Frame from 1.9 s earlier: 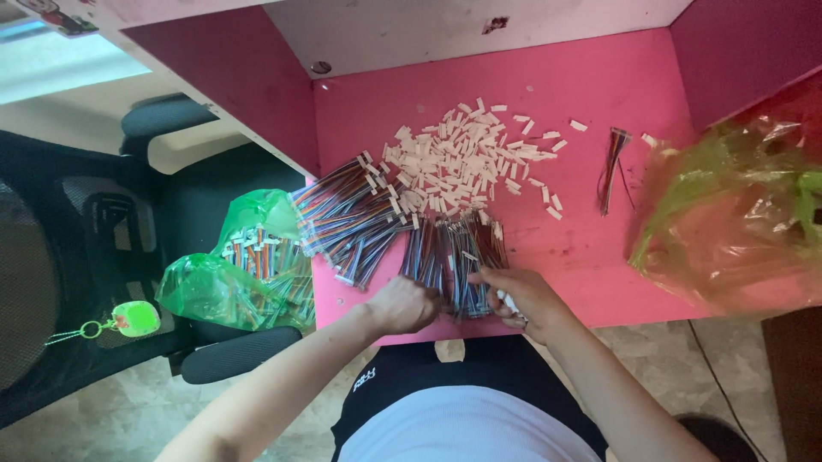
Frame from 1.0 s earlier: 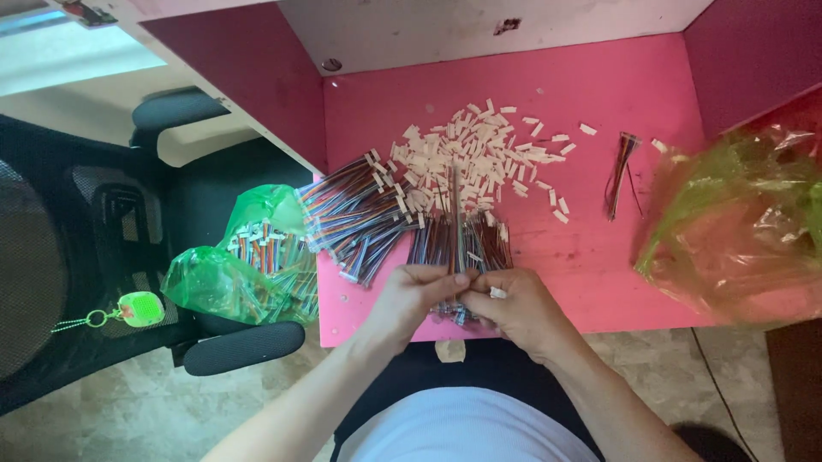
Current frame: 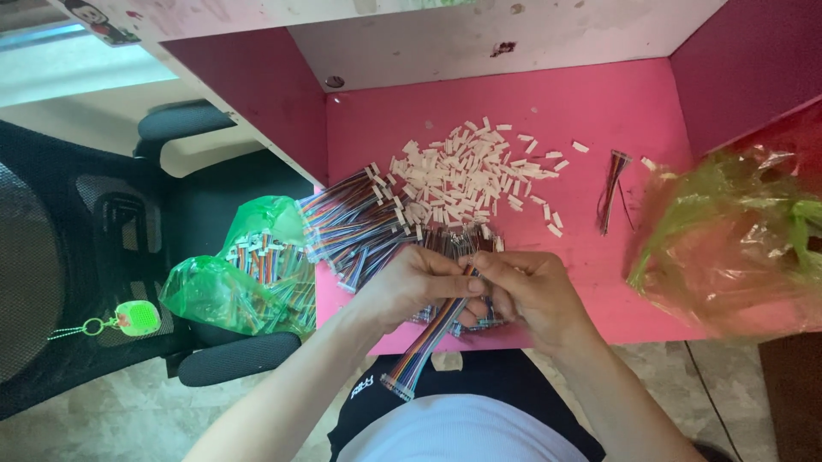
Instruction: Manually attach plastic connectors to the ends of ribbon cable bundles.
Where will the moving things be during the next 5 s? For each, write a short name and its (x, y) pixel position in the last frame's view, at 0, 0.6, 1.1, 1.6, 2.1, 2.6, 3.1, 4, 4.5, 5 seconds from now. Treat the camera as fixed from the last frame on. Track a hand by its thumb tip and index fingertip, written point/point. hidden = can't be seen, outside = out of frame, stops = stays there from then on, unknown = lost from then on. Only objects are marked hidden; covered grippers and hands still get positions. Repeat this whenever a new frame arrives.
multicolored ribbon cable: (434, 330) (429, 331) (409, 326) (401, 315) (401, 311) (403, 310) (411, 303) (358, 241) hidden hidden
handful of white plastic connectors: (526, 299) (513, 301) (524, 313) (523, 311) (525, 315) (512, 291) (511, 291) (528, 294) (519, 302) (506, 301)
white plastic connector: hidden (480, 288) (476, 296) (474, 291) (476, 291) (469, 285) (469, 287) (404, 219) hidden hidden
left hand: (475, 283)/(482, 291) (468, 299)/(480, 308) (465, 313)/(469, 326) (461, 302)/(459, 315) (461, 298)/(460, 310) (462, 304)/(455, 314) (462, 297)/(450, 314) (409, 236)/(403, 236) (438, 315)/(439, 304) (467, 297)/(476, 303)
right hand: (486, 256)/(467, 269) (497, 272)/(477, 265) (488, 294)/(474, 289) (490, 289)/(476, 286) (490, 288)/(477, 284) (472, 296)/(469, 289) (471, 299)/(466, 291) (518, 249)/(502, 260) (502, 265)/(483, 282) (471, 304)/(473, 313)

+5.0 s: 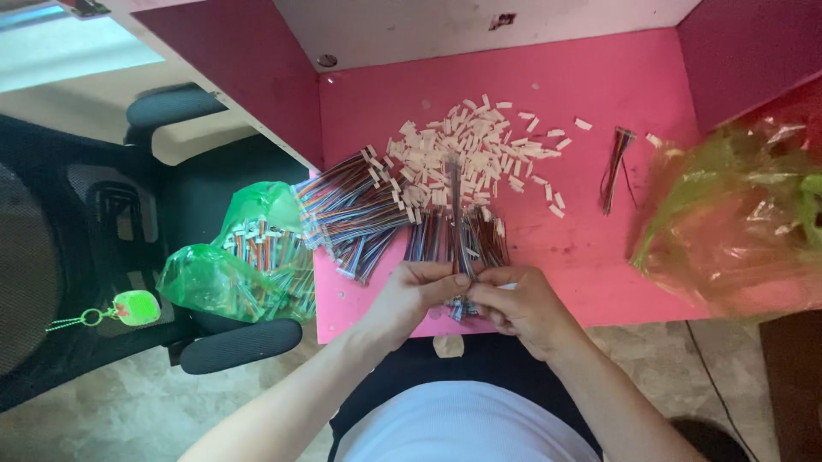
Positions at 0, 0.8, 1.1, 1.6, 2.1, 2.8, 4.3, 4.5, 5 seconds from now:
multicolored ribbon cable: (456, 225) (433, 305) (426, 294) (421, 311) (407, 298) (402, 304) (400, 294) stops
handful of white plastic connectors: (506, 286) (522, 281) (516, 273) (510, 292) (511, 278) (523, 292) (534, 297) stops
white plastic connector: hidden hidden hidden hidden (500, 258) (477, 271) (483, 275) stops
left hand: (466, 282)/(475, 288) (473, 265)/(482, 269) (460, 254)/(472, 256) (467, 286)/(472, 295) (453, 266)/(461, 276) (460, 290)/(462, 301) stops
right hand: (470, 289)/(472, 299) (496, 236)/(499, 271) (504, 238)/(475, 230) (485, 256)/(478, 256) (483, 274)/(475, 258) (493, 273)/(481, 271) (500, 277)/(484, 268) stops

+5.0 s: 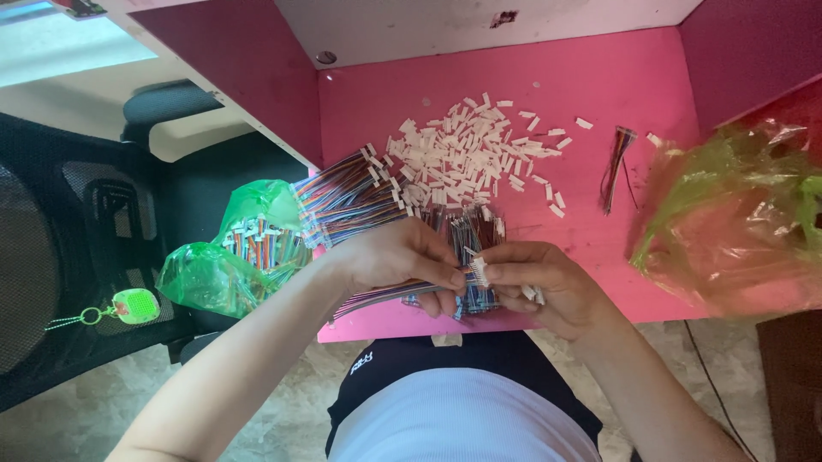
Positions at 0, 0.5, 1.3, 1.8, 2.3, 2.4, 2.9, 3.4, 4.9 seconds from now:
multicolored ribbon cable: (398, 290) (398, 296) (401, 295) (402, 302) (399, 302) (401, 301) (404, 286) (406, 283) (353, 214)
handful of white plastic connectors: (532, 294) (522, 268) (515, 273) (524, 280) (521, 272) (523, 270) (516, 270) (514, 270) (531, 267)
left hand: (459, 282)/(457, 292) (463, 279)/(456, 292) (458, 280)/(451, 293) (445, 274)/(446, 274) (452, 267)/(453, 275) (450, 270)/(449, 274) (456, 276)/(451, 279) (455, 281)/(444, 297) (402, 205)/(396, 192)
right hand: (497, 273)/(481, 264) (481, 273)/(476, 263) (477, 279)/(470, 269) (487, 275)/(475, 266) (483, 274)/(474, 265) (485, 274)/(477, 265) (478, 275)/(472, 265) (477, 273)/(471, 266) (517, 227)/(506, 234)

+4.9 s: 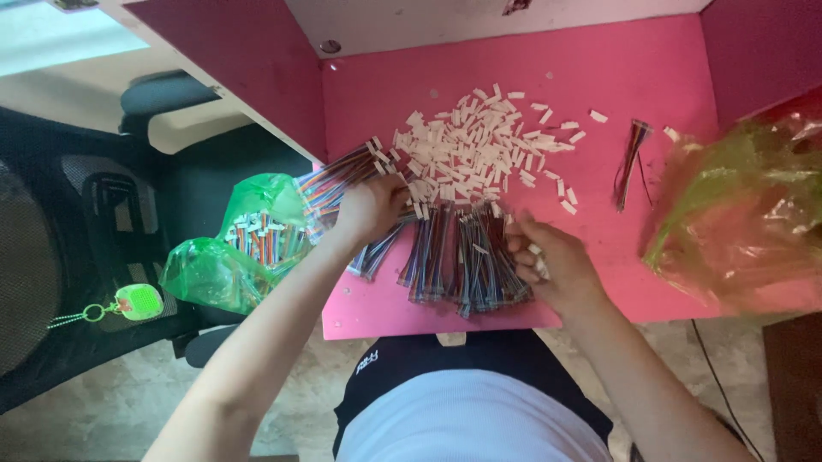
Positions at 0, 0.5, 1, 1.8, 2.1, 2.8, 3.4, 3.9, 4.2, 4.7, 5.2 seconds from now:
multicolored ribbon cable: hidden hidden hidden (459, 219) (463, 200) (439, 294) (437, 292) (445, 294) (441, 296) (430, 304) (425, 290)
handful of white plastic connectors: (538, 262) (511, 289) (496, 301) (511, 279) (515, 279) (537, 239) (539, 238) (525, 281) (523, 282) (527, 246) (517, 268)
left hand: (408, 197)/(401, 183) (440, 287)/(429, 274) (455, 273)/(447, 267) (465, 247)/(474, 249) (470, 254)/(479, 260) (488, 254)/(491, 261) (482, 248)/(487, 254) (477, 248)/(489, 255) (475, 251)/(490, 256) (479, 254)/(485, 261) (465, 249)/(474, 255)
right hand: (525, 221)/(514, 229) (490, 251)/(479, 264) (470, 270)/(468, 283) (472, 290)/(471, 296) (474, 279)/(470, 285) (500, 227)/(487, 239) (501, 226)/(496, 248) (505, 220)/(516, 261) (502, 222)/(501, 256) (491, 229)/(480, 246) (519, 225)/(478, 225)

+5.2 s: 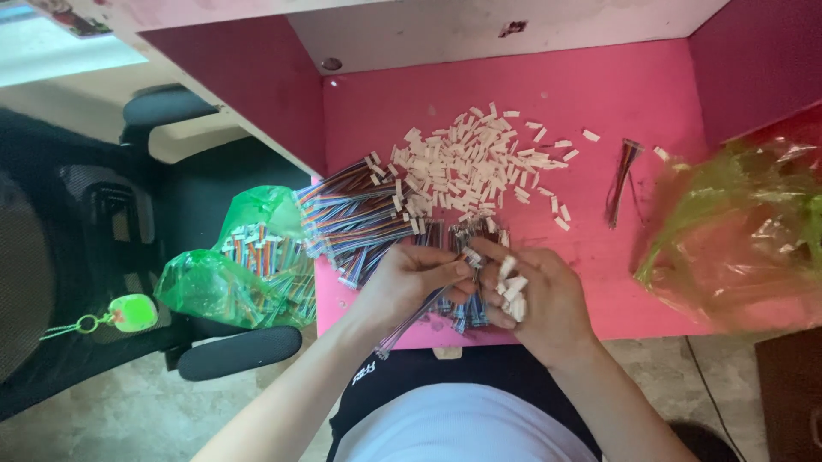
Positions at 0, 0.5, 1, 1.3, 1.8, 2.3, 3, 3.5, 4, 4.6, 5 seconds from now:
multicolored ribbon cable: (421, 311) (416, 319) (403, 312) (404, 307) (403, 305) (401, 305) (403, 303) (402, 304) (401, 300) (401, 303) (399, 310)
handful of white plastic connectors: (512, 290) (520, 308) (515, 311) (520, 312) (522, 311) (526, 313) (526, 309) (525, 311) (526, 312) (522, 283) (512, 288)
white plastic connector: hidden (488, 287) (478, 284) (482, 287) (482, 286) (480, 285) (488, 288) (486, 289) (481, 286) (480, 285) (472, 280)
left hand: (461, 270)/(469, 276) (469, 293)/(478, 298) (462, 296)/(465, 306) (464, 297)/(462, 305) (464, 297)/(462, 305) (466, 298)/(460, 308) (466, 297)/(464, 309) (467, 297)/(466, 309) (463, 292)/(463, 301) (464, 296)/(460, 306) (467, 299)/(457, 312)
right hand: (513, 248)/(473, 247) (497, 273)/(481, 283) (496, 289)/(473, 277) (498, 289)/(476, 278) (499, 287)/(477, 277) (496, 285)/(479, 275) (503, 287)/(486, 277) (504, 288)/(486, 277) (497, 287)/(481, 276) (489, 291)/(480, 277) (475, 294)/(471, 283)

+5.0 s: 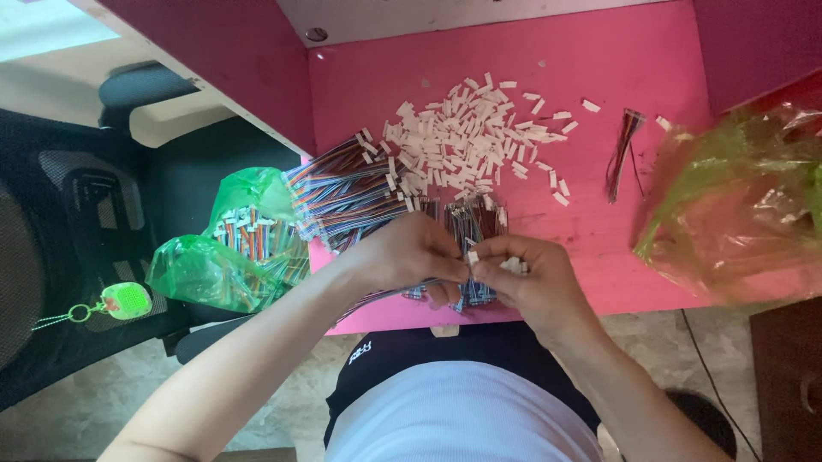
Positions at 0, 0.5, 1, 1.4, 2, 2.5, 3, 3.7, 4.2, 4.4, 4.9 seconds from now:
multicolored ribbon cable: (398, 290) (406, 275) (411, 267) (353, 201) hidden hidden hidden hidden hidden hidden hidden
multicolored ribbon cable: hidden hidden hidden hidden hidden (447, 230) (442, 226) (438, 293) (433, 294) (432, 294) (418, 289)
handful of white plastic connectors: (514, 266) (511, 266) (510, 263) (500, 286) (487, 313) hidden hidden hidden hidden hidden (507, 279)
left hand: (468, 278)/(458, 291) (458, 276)/(445, 293) (459, 264)/(446, 268) (401, 189)/(400, 184) (434, 293)/(443, 264) (467, 280)/(478, 277) (425, 172)/(445, 174) (477, 256)/(480, 264) (473, 252)/(474, 262) (471, 253)/(472, 265) (452, 253)/(461, 261)
right hand: (476, 272)/(472, 262) (476, 277)/(472, 266) (480, 258)/(474, 249) (500, 232)/(497, 232) (462, 270)/(447, 296) (487, 283)/(498, 299) (479, 292)/(478, 305) (506, 223)/(501, 252) (498, 227)/(498, 261) (492, 224)/(491, 256) (502, 251)/(481, 243)

